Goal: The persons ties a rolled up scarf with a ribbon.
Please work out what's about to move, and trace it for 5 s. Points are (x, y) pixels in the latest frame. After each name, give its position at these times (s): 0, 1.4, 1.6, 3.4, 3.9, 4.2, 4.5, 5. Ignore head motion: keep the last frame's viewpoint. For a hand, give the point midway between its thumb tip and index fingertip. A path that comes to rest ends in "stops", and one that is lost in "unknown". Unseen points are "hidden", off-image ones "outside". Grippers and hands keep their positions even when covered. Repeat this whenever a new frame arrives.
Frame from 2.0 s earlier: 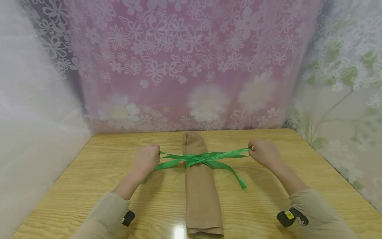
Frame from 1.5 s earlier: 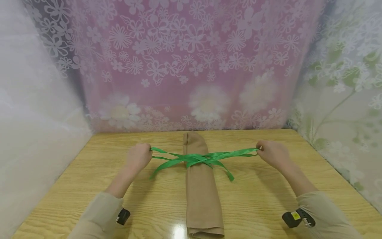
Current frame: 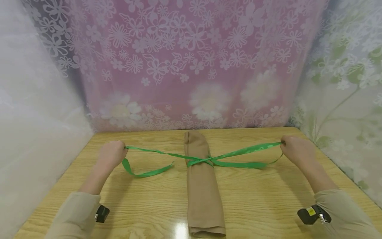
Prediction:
left hand: (129, 153) (104, 159) (99, 161) unknown
right hand: (287, 145) (313, 149) (317, 150) (312, 163) (304, 162) (302, 162) (291, 155) (264, 155)

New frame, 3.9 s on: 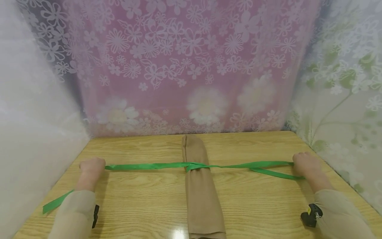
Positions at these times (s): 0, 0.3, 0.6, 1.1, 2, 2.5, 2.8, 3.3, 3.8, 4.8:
right hand: (300, 165) (299, 166) (288, 159) (261, 159) (224, 174) (232, 168) (239, 163) (239, 159) (235, 151) (231, 142)

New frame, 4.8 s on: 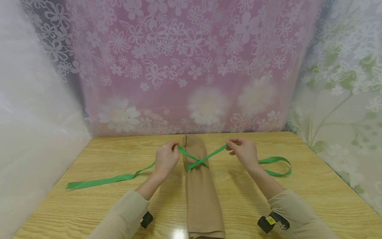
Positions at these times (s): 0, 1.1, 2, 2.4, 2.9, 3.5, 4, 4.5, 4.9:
left hand: (182, 145) (189, 143) (193, 143) (198, 142) (204, 138) (210, 136) stops
right hand: (231, 142) (224, 142) (217, 144) (216, 145) (212, 145) (209, 142) (209, 142) (209, 139) (208, 142)

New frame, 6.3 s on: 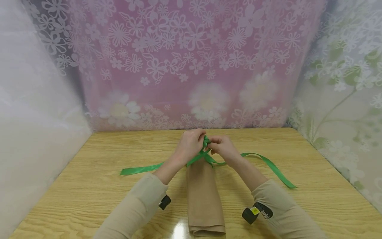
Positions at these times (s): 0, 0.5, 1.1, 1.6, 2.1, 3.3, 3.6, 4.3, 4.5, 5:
left hand: (209, 134) (207, 134) (208, 136) (207, 138) (205, 138) (203, 139) (201, 140) (197, 141) stops
right hand: (208, 145) (207, 143) (207, 148) (206, 146) (206, 139) (211, 139) (211, 145) (224, 144) (228, 145) (237, 146)

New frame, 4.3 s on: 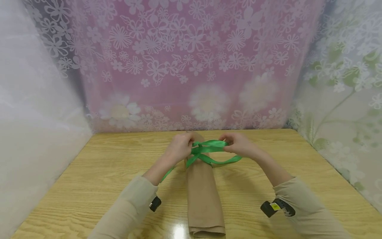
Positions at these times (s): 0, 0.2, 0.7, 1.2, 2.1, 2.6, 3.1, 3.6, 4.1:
left hand: (197, 142) (196, 142) (195, 143) (195, 144) (191, 144) (180, 150) (170, 151) (162, 149) (148, 147)
right hand: (224, 145) (228, 146) (237, 147) (247, 147) (266, 143) (270, 145) (273, 149) stops

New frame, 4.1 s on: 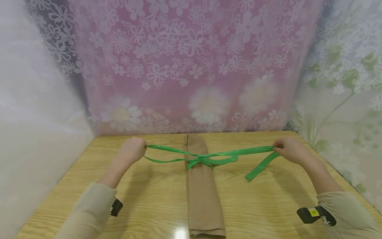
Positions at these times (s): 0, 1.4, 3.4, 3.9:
left hand: (149, 149) (121, 150) (115, 162) unknown
right hand: (275, 150) (281, 147) (296, 159) unknown

